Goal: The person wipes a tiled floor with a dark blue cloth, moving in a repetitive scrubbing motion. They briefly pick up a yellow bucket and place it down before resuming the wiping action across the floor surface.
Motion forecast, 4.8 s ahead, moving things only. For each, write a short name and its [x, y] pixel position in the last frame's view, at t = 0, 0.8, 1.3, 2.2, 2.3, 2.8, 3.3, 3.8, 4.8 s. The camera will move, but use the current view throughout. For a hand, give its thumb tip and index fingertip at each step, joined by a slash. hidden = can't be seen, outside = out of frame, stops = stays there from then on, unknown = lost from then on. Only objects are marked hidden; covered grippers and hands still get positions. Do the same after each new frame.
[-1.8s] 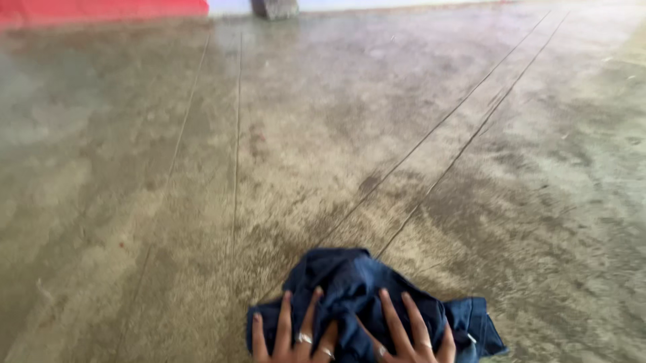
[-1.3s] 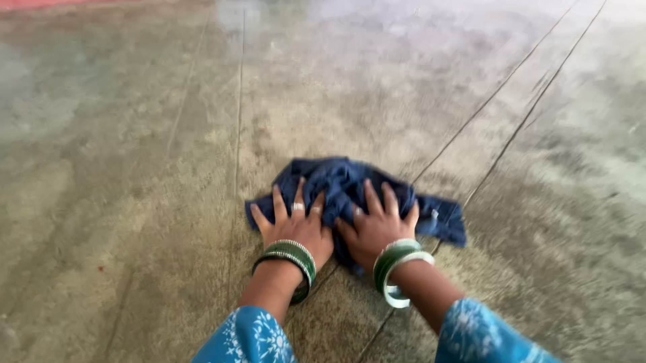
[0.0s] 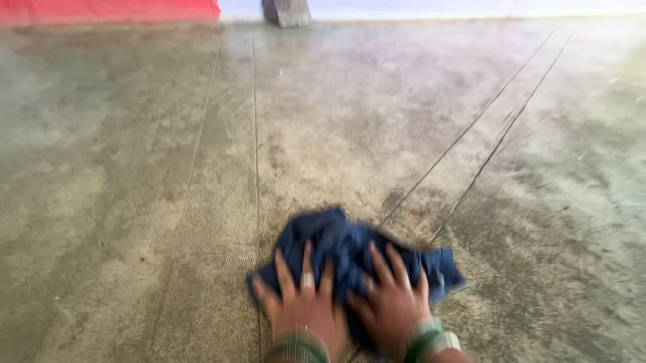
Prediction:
dark blue cloth: [348, 262] [354, 224] [366, 305] [369, 331] [372, 302] [371, 229] [375, 282] [371, 218] [358, 214]
left hand: [339, 305]/[326, 261] [350, 251]/[334, 216] [363, 344]/[353, 314] [360, 359]/[355, 322] [364, 332]/[356, 294] [367, 258]/[355, 224] [369, 324]/[356, 280] [366, 246]/[352, 213] [353, 246]/[339, 215]
right hand: [354, 302]/[358, 274] [355, 246]/[363, 226] [387, 339]/[391, 312] [396, 340]/[397, 323] [388, 333]/[392, 307] [373, 251]/[379, 236] [384, 327]/[386, 292] [372, 239]/[380, 220] [361, 234]/[368, 217]

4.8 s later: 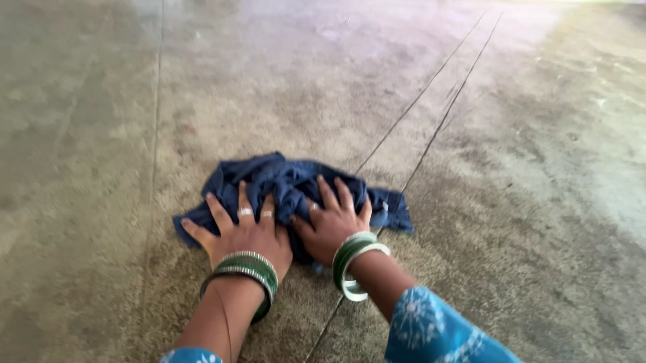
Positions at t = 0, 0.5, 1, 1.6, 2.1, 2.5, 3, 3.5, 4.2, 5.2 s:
dark blue cloth: [288, 197] [302, 316] [294, 179] [300, 299] [288, 184] [296, 298] [289, 206] [285, 324] [273, 224] [286, 245]
left hand: [281, 235]/[265, 199] [298, 355]/[287, 320] [286, 217]/[272, 180] [293, 345]/[276, 307] [283, 218]/[266, 181] [289, 348]/[275, 311] [282, 242]/[264, 203] outside/[262, 329] [263, 271]/[246, 230] [278, 288]/[266, 244]
right hand: [291, 221]/[302, 200] [312, 351]/[310, 314] [296, 208]/[305, 188] [304, 347]/[304, 304] [291, 208]/[301, 186] [311, 339]/[299, 302] [290, 231]/[300, 207] outside/[278, 316] [275, 259]/[282, 226] [291, 290]/[298, 254]

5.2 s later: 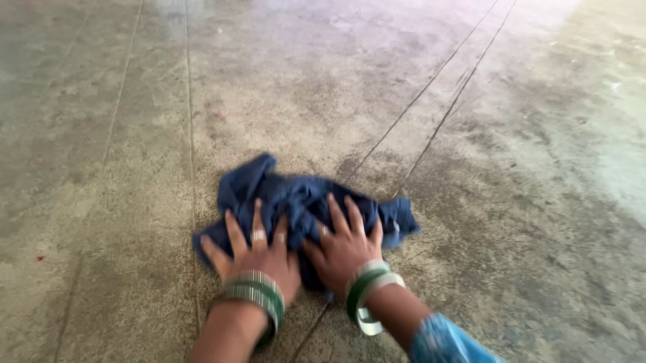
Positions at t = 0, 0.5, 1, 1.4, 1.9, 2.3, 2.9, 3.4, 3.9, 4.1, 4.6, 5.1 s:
dark blue cloth: [300, 212] [292, 221] [291, 202] [300, 257] [301, 209] [330, 280] [332, 223] [347, 240] [352, 343] outside [403, 269] outside
left hand: [293, 248]/[281, 211] [288, 253]/[278, 215] [281, 246]/[274, 210] [303, 296]/[289, 260] [297, 258]/[285, 221] [325, 321]/[312, 283] [330, 271]/[320, 234] [338, 287]/[330, 243] outside/[341, 349] outside [393, 316]/[387, 267] outside
right hand: [305, 249]/[310, 220] [301, 255]/[303, 220] [297, 237]/[304, 212] [312, 300]/[311, 259] [309, 246]/[315, 220] [340, 325]/[336, 283] [350, 279]/[355, 249] [353, 279]/[365, 253] outside/[364, 342] outside [405, 306]/[412, 278] outside

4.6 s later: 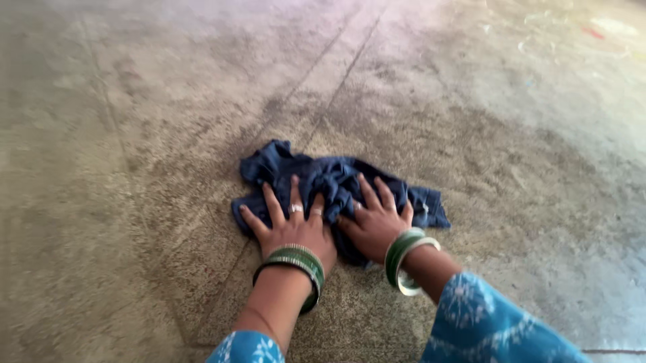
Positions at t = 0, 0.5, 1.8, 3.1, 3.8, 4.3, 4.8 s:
dark blue cloth: [331, 192] [361, 328] [410, 208] [447, 269] [325, 209] [353, 357] [443, 211]
left hand: [325, 230]/[316, 193] [364, 359]/[354, 322] [408, 243]/[399, 207] [443, 311]/[440, 262] [311, 244]/[307, 202] outside/[343, 343] [442, 247]/[432, 203]
right hand: [337, 224]/[343, 203] [386, 351]/[387, 334] [418, 245]/[421, 217] [448, 328]/[454, 282] [325, 248]/[335, 217] outside [447, 255]/[452, 227]

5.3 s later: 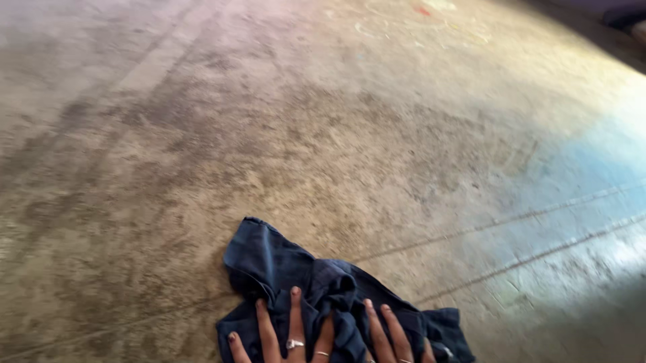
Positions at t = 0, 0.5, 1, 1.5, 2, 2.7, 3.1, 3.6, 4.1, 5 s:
dark blue cloth: [331, 300] [379, 186] [394, 271] [381, 208] [398, 248] [453, 197] [442, 265] [465, 223] [451, 248] [445, 212]
left hand: [331, 331]/[329, 294] [380, 211]/[373, 181] [391, 303]/[393, 272] [376, 237]/[370, 205] [388, 263]/[385, 228] [446, 221]/[443, 195] [435, 286]/[436, 260] [455, 241]/[467, 212] [446, 277]/[448, 245] [439, 246]/[431, 216]
right hand: [348, 336]/[355, 311] [384, 217]/[391, 201] [405, 312]/[410, 286] [387, 241]/[395, 213] [406, 271]/[414, 236] [459, 222]/[465, 205] [448, 292]/[455, 270] [460, 254]/[468, 227] [445, 289]/[459, 253] [450, 244]/[454, 216]

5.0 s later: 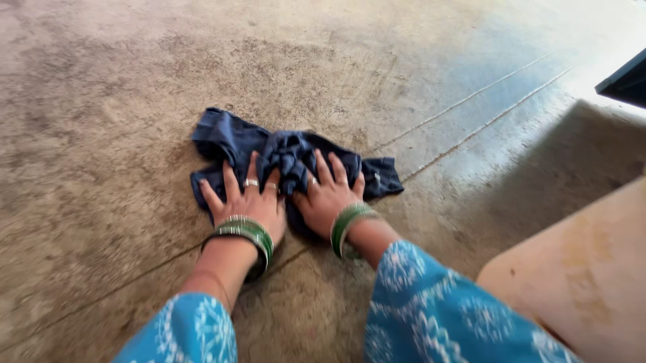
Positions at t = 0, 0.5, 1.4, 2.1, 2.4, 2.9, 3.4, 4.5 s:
dark blue cloth: [286, 163] [271, 199] [235, 269] [236, 280] [234, 281] [234, 280] [220, 277] [145, 351]
left hand: [280, 203]/[274, 170] [262, 239]/[260, 200] [203, 313]/[215, 265] [215, 343]/[220, 293] [212, 344]/[218, 292] [212, 343]/[216, 291] [208, 329]/[209, 282] outside
right hand: [294, 198]/[302, 166] [279, 240]/[285, 199] [241, 312]/[250, 257] [238, 339]/[247, 280] [235, 343]/[244, 283] [232, 340]/[241, 281] [219, 333]/[232, 280] outside

